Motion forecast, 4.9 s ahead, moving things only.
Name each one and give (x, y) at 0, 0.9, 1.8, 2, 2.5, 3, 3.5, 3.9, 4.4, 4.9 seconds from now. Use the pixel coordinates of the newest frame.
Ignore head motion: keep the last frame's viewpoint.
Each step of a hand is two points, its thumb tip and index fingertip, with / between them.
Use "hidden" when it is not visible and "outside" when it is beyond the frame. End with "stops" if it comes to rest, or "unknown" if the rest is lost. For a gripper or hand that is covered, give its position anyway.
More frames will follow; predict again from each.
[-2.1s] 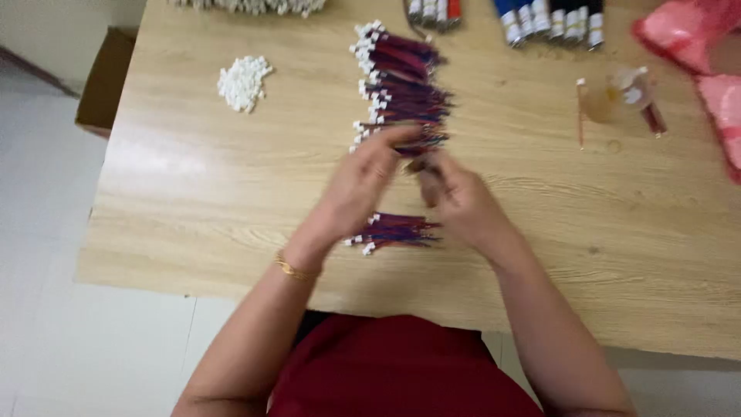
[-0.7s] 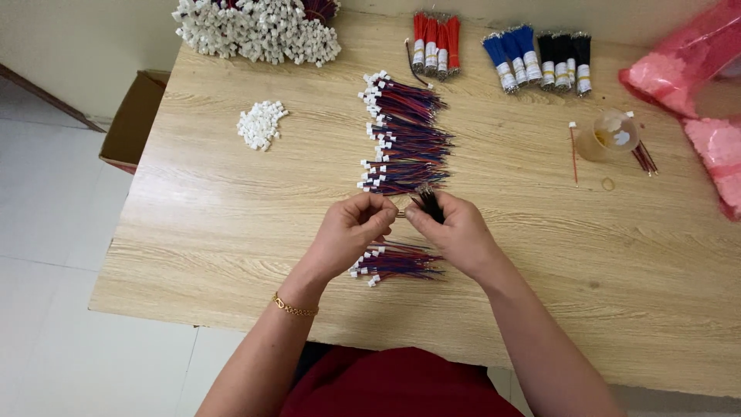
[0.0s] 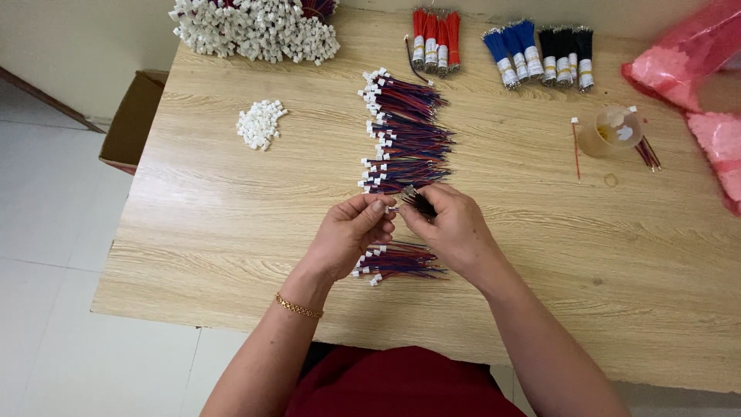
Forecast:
bundle of black wires: (419, 204) (410, 206) (414, 202) (413, 205) (408, 207) (414, 206) (411, 205) (407, 207) (453, 171) (410, 207)
wire harness with white connector: hidden hidden (393, 241) (393, 235) (396, 222) (395, 213) (394, 213) (392, 213) (398, 207) (384, 207)
left hand: (381, 204)/(392, 202) (384, 208)/(391, 206) (365, 237)/(364, 231) (372, 236)/(371, 227) (388, 214)/(390, 210) (378, 207)/(388, 200) (377, 208)/(386, 201) (383, 210)/(390, 203) (366, 198)/(372, 190) (357, 242)/(358, 239)
right hand: (402, 207)/(409, 205) (397, 210)/(403, 206) (408, 207)/(406, 212) (407, 208)/(407, 213) (400, 212)/(397, 213) (401, 214)/(402, 209) (399, 213)/(406, 208) (391, 213)/(400, 209) (443, 169)/(437, 172) (396, 211)/(397, 205)

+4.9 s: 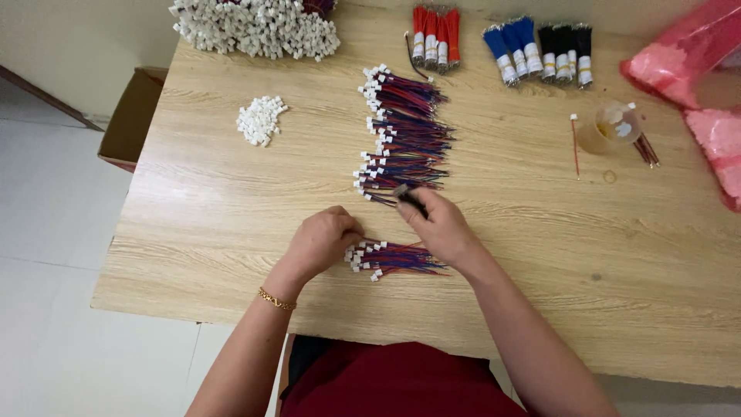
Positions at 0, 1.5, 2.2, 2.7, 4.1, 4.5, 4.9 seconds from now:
wire harness with white connector: (388, 243) (397, 211) (395, 202) (393, 206) (389, 208) hidden hidden
wire harness with white connector: hidden hidden hidden hidden (406, 245) (395, 210) (396, 207)
left hand: (359, 238)/(360, 234) (381, 202)/(386, 201) (376, 196)/(386, 191) (382, 202)/(390, 195) (387, 247)/(388, 237) (386, 204)/(388, 197) (388, 206)/(392, 199)
right hand: (399, 206)/(400, 200) (398, 201)/(401, 202) (398, 203)/(402, 200) (395, 205)/(402, 204) (408, 208)/(412, 214) (402, 207)/(405, 207) (402, 203)/(402, 201)

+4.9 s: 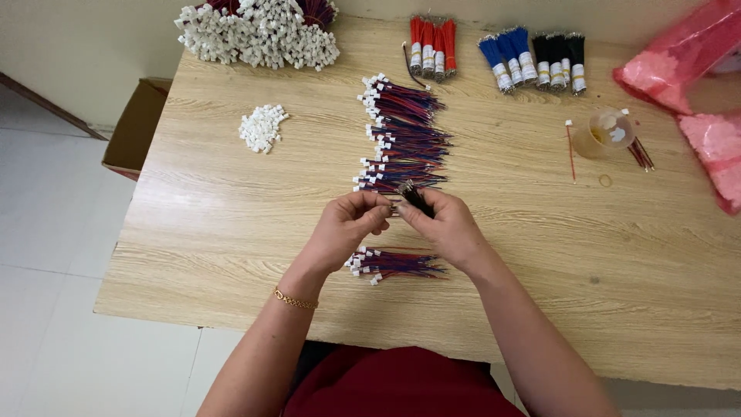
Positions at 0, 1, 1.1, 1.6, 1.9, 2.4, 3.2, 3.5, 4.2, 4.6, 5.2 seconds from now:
bundle of black wires: (416, 199) (414, 201) (414, 201) (407, 203) (444, 178) (416, 197) (414, 207) (412, 209) (410, 205) stops
wire harness with white connector: hidden hidden hidden hidden hidden (393, 253) (402, 246) (396, 230) (389, 215) (386, 210) (387, 209)
left hand: (387, 211)/(390, 204) (378, 204)/(386, 200) (378, 204)/(386, 199) (383, 203)/(390, 200) (373, 200)/(376, 190) (369, 253)/(368, 248) (383, 249)/(385, 240) (382, 217)/(384, 211) (377, 209)/(382, 207) (373, 200)/(378, 197) (374, 199)/(380, 196)
right hand: (400, 207)/(400, 205) (402, 210)/(406, 204) (401, 210)/(405, 204) (396, 205)/(398, 204) (430, 175)/(430, 179) (411, 204)/(410, 206) (401, 212)/(403, 214) (393, 214)/(394, 214) (393, 212)/(395, 209) (394, 209)/(396, 210) (391, 209)/(400, 210)

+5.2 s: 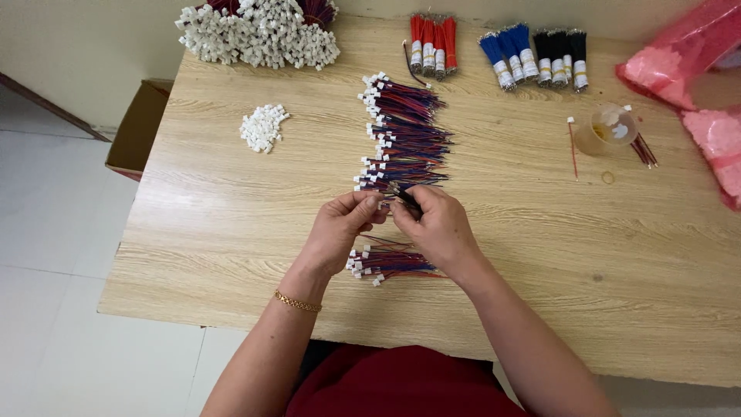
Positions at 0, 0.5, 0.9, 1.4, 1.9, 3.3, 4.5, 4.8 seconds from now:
bundle of black wires: (406, 200) (402, 200) (435, 172) (409, 200) (403, 204) (410, 199) (407, 198) (444, 174)
wire harness with white connector: (388, 241) (388, 241) (388, 241) (384, 229) (389, 213) (390, 204) (391, 207) (399, 207)
left hand: (375, 197)/(381, 194) (381, 200)/(384, 196) (361, 196)/(362, 180) (353, 229)/(354, 220) (382, 209)/(384, 206) (375, 202)/(376, 190) (383, 205)/(384, 194) (369, 199)/(368, 188)
right hand: (392, 207)/(401, 208) (391, 205)/(392, 203) (422, 175)/(422, 181) (401, 203)/(401, 212) (395, 210)/(395, 214) (398, 209)/(401, 203) (394, 204)/(398, 201) (437, 173)/(428, 175)

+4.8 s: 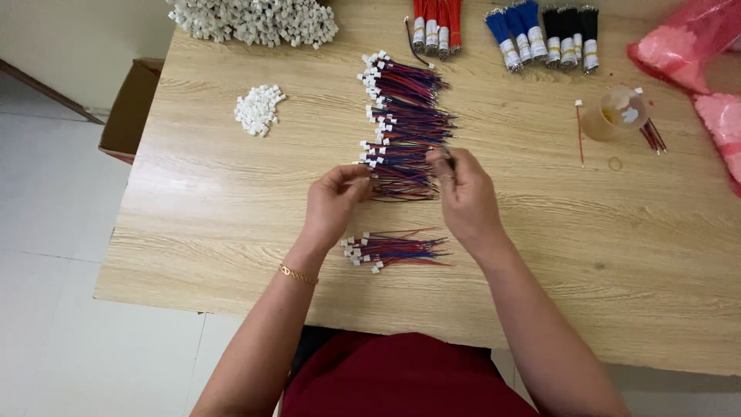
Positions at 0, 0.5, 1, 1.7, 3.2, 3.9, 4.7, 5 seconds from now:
bundle of black wires: (447, 159) (407, 192) (403, 194) (418, 184) (448, 155) (410, 190) (414, 190) (418, 183)
wire harness with white connector: (399, 192) (384, 200) hidden hidden hidden hidden hidden hidden
wire harness with white connector: hidden (392, 235) (391, 202) (392, 191) (397, 193) (384, 198) hidden hidden
wire harness with white connector: hidden hidden hidden hidden hidden (398, 238) (394, 195) (395, 192)
left hand: (369, 184)/(367, 173) (369, 234)/(368, 229) (381, 199)/(383, 191) (374, 189)/(382, 178) (367, 189)/(370, 171) (372, 244)/(372, 236) (385, 195)/(388, 191) (386, 190)/(389, 187)
right hand: (439, 157)/(430, 159) (401, 194)/(402, 207) (395, 200)/(394, 203) (400, 190)/(403, 181) (429, 152)/(427, 160) (406, 191)/(402, 201) (395, 195)/(397, 191) (402, 185)/(404, 194)

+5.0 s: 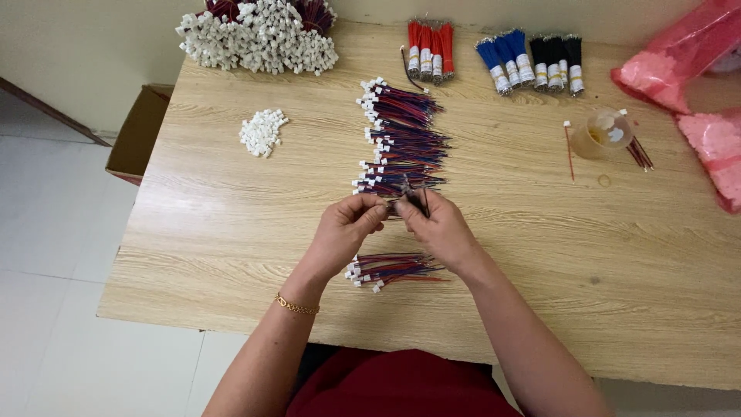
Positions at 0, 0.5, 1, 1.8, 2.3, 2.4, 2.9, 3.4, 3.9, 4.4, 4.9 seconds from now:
bundle of black wires: (416, 200) (417, 200) (412, 202) (410, 202) (416, 190) (448, 178) (489, 198) (473, 193) (399, 243) (415, 217) (417, 214)
wire harness with white connector: hidden hidden hidden hidden hidden hidden hidden hidden (378, 255) (404, 238) (398, 226)
left hand: (385, 208)/(388, 204) (376, 204)/(381, 197) (376, 205)/(384, 198) (377, 209)/(386, 201) (381, 201)/(388, 192) (377, 195)/(383, 188) (383, 225)/(383, 205) (361, 199)/(365, 190) (359, 256)/(359, 250) (383, 224)/(389, 214) (389, 216)/(389, 212)
right hand: (400, 202)/(402, 211) (398, 210)/(402, 207) (399, 211)/(404, 207) (398, 215)/(401, 215) (403, 198)/(401, 206) (436, 174)/(427, 181) (481, 190)/(473, 191) (463, 188)/(456, 194) (395, 250)/(398, 251) (408, 216)/(405, 225) (405, 218)/(403, 216)

